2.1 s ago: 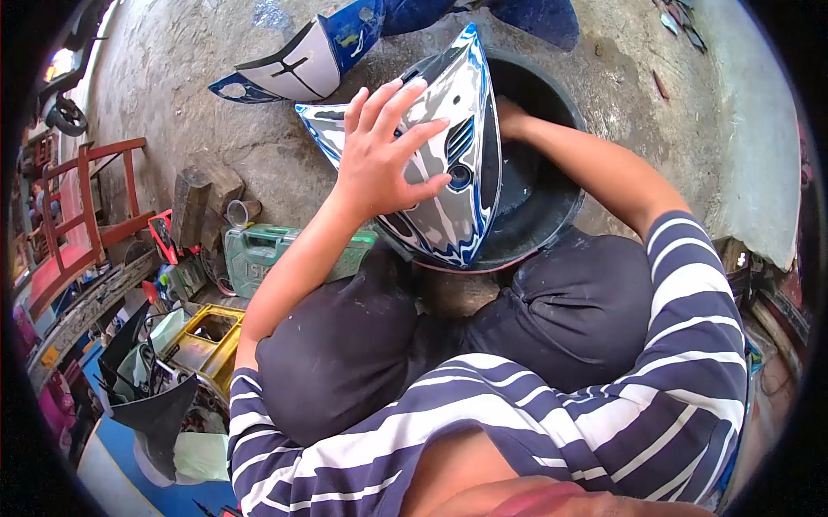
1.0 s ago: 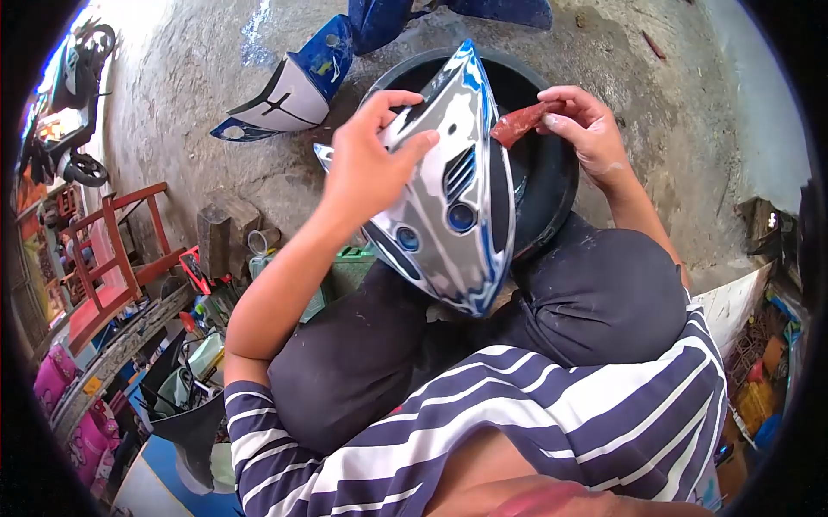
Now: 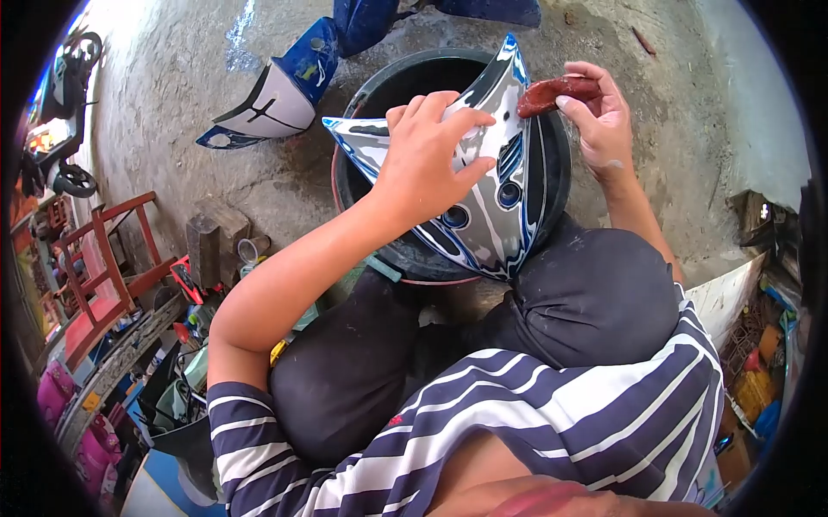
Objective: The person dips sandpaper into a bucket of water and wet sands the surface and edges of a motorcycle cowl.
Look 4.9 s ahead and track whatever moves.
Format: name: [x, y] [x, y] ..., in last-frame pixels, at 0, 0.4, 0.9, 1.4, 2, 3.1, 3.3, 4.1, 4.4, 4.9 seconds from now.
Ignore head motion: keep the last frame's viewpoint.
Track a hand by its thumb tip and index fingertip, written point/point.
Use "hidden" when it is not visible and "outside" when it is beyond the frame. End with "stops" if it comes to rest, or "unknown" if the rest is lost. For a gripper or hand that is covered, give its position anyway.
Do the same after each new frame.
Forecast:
blue, white and grey motorcycle cowl: [463, 165] [473, 181] [474, 180] [474, 180] [474, 180] [484, 174] [485, 174] [484, 172] [485, 172] hidden
red and grey sandpaper piece: [556, 94] [566, 92] [542, 119] [520, 116] [524, 118] [541, 99] [544, 97] [539, 102] [559, 100] [557, 99]
left hand: [484, 163]/[487, 120] [494, 183]/[499, 138] [503, 132]/[494, 120] [496, 124]/[498, 110] [493, 133]/[512, 110] [496, 194]/[520, 149] [496, 195]/[521, 149] [496, 194]/[518, 157] [496, 192]/[518, 157] unknown
right hand: [560, 96]/[564, 65] [574, 97]/[585, 50] [555, 131]/[550, 85] [547, 107]/[536, 83] [551, 95]/[549, 90] [537, 105]/[534, 95] [541, 96]/[540, 87] [535, 103]/[533, 98] [537, 101]/[537, 95] [540, 99]/[540, 90]

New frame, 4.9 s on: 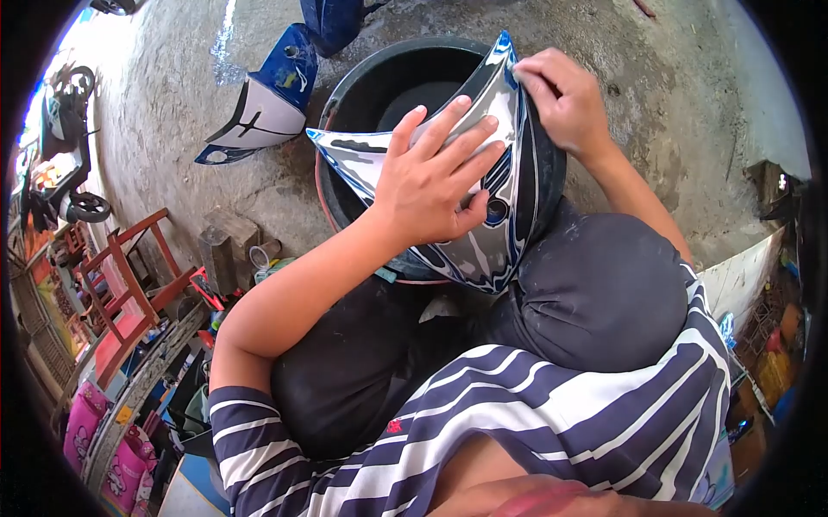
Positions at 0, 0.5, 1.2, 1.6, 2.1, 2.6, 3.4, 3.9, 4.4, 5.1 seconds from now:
red and grey sandpaper piece: [538, 79] [537, 88] [536, 91] [531, 77] [538, 99] [524, 85] [543, 96] [560, 71] [539, 64] [535, 75]
right hand: [518, 81]/[518, 71] [521, 88]/[517, 76] [520, 82]/[516, 75] [519, 77]/[514, 69] [522, 88]/[516, 79] [517, 86]/[513, 78] [543, 98]/[519, 76] [573, 61]/[549, 31] [547, 61]/[532, 54] [549, 74]/[541, 45]

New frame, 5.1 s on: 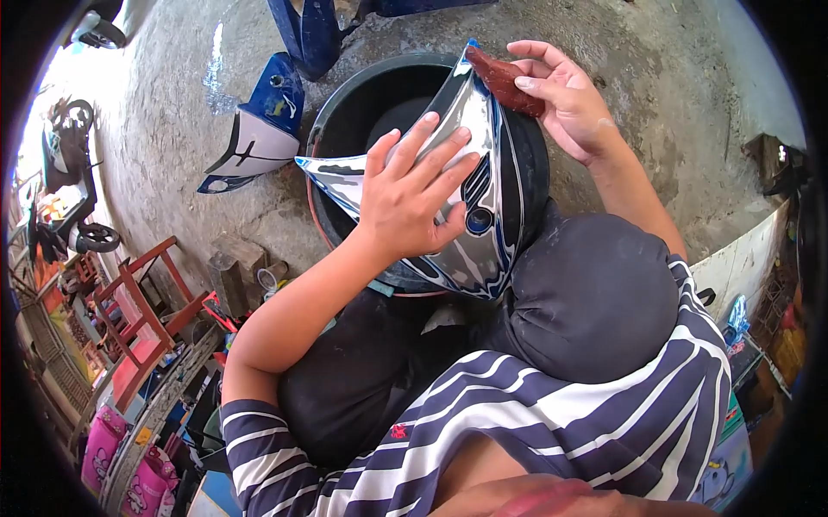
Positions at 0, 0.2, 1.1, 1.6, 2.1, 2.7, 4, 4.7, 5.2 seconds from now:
red and grey sandpaper piece: [505, 81] [505, 80] [498, 81] [490, 74] [479, 83] [509, 103] [499, 74] [488, 70] [491, 79]
right hand: [517, 78]/[508, 49] [510, 75]/[510, 46] [503, 80]/[506, 54] [490, 99]/[498, 101] [494, 114]/[497, 112] [490, 120]/[493, 97] [514, 91]/[514, 83] [476, 91]/[494, 83] [484, 92]/[481, 77]

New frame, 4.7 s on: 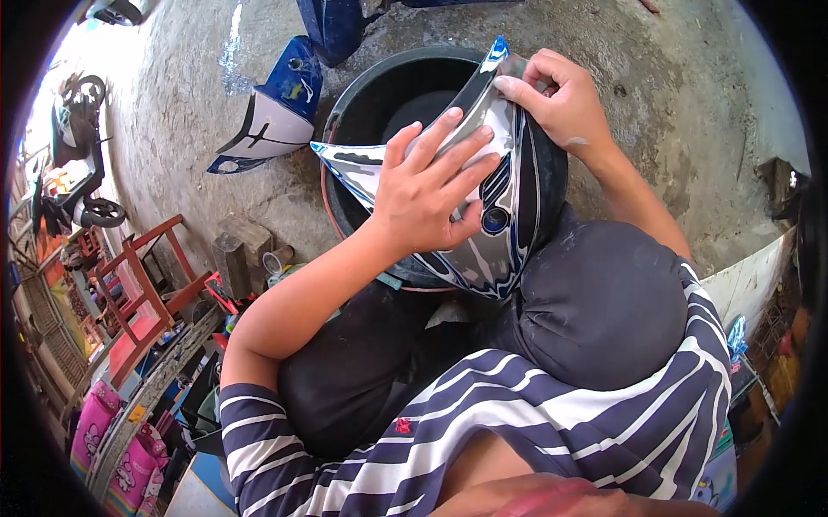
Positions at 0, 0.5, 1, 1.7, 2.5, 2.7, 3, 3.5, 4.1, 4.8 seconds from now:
red and grey sandpaper piece: [515, 70] [518, 79] [525, 77] [523, 73] [536, 69] [537, 71] [533, 71] [512, 79] [518, 73] [540, 69]
right hand: [502, 89]/[520, 83] [510, 91]/[508, 76] [537, 89]/[525, 70] [532, 79]/[531, 66] [538, 72]/[538, 40] [538, 76]/[531, 51] [531, 78]/[526, 55] [509, 116]/[507, 99] [523, 95]/[520, 81] [553, 59]/[534, 53]

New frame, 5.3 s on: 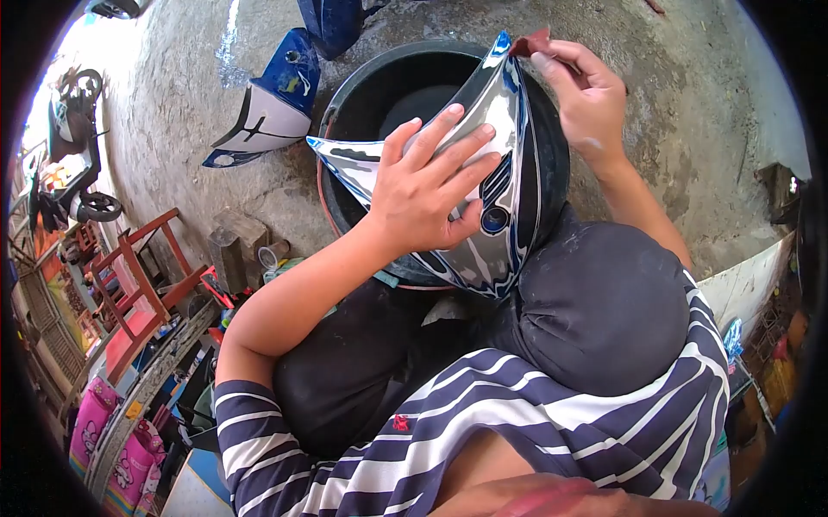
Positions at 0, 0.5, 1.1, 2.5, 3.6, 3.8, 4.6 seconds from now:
red and grey sandpaper piece: [530, 45] [518, 47] [513, 50] [512, 55] [516, 45] [509, 57] [500, 52]
right hand: [540, 58]/[539, 47] [518, 81]/[515, 70] [516, 87]/[511, 75] [512, 90]/[510, 77] [512, 85]/[510, 70] [507, 92]/[504, 79] [521, 90]/[511, 76]

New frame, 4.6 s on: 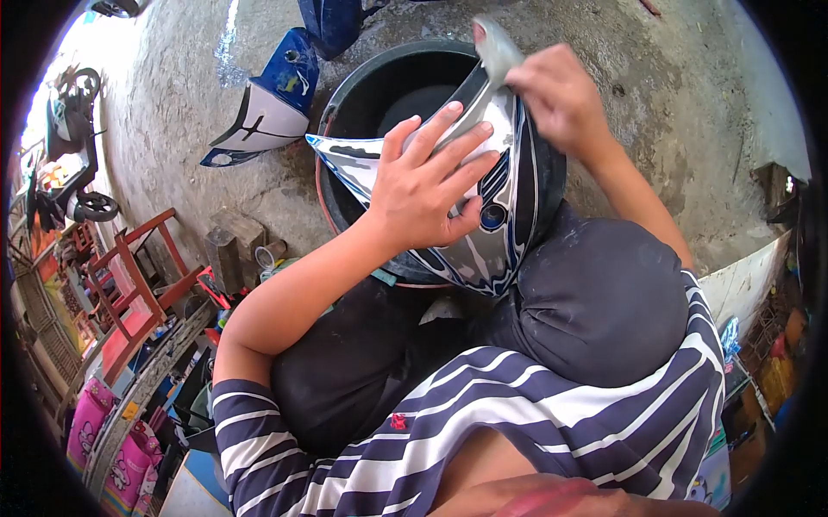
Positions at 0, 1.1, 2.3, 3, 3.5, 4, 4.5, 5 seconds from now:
red and grey sandpaper piece: [498, 52] [485, 59] [478, 76] [482, 72] [468, 91] [470, 97] [484, 67] [529, 35]
right hand: [518, 89]/[509, 76] [519, 101]/[511, 88] [517, 104]/[515, 96] [517, 100]/[516, 90] [513, 111]/[510, 101] [517, 116]/[509, 106] [513, 103]/[511, 89] [553, 54]/[541, 42]

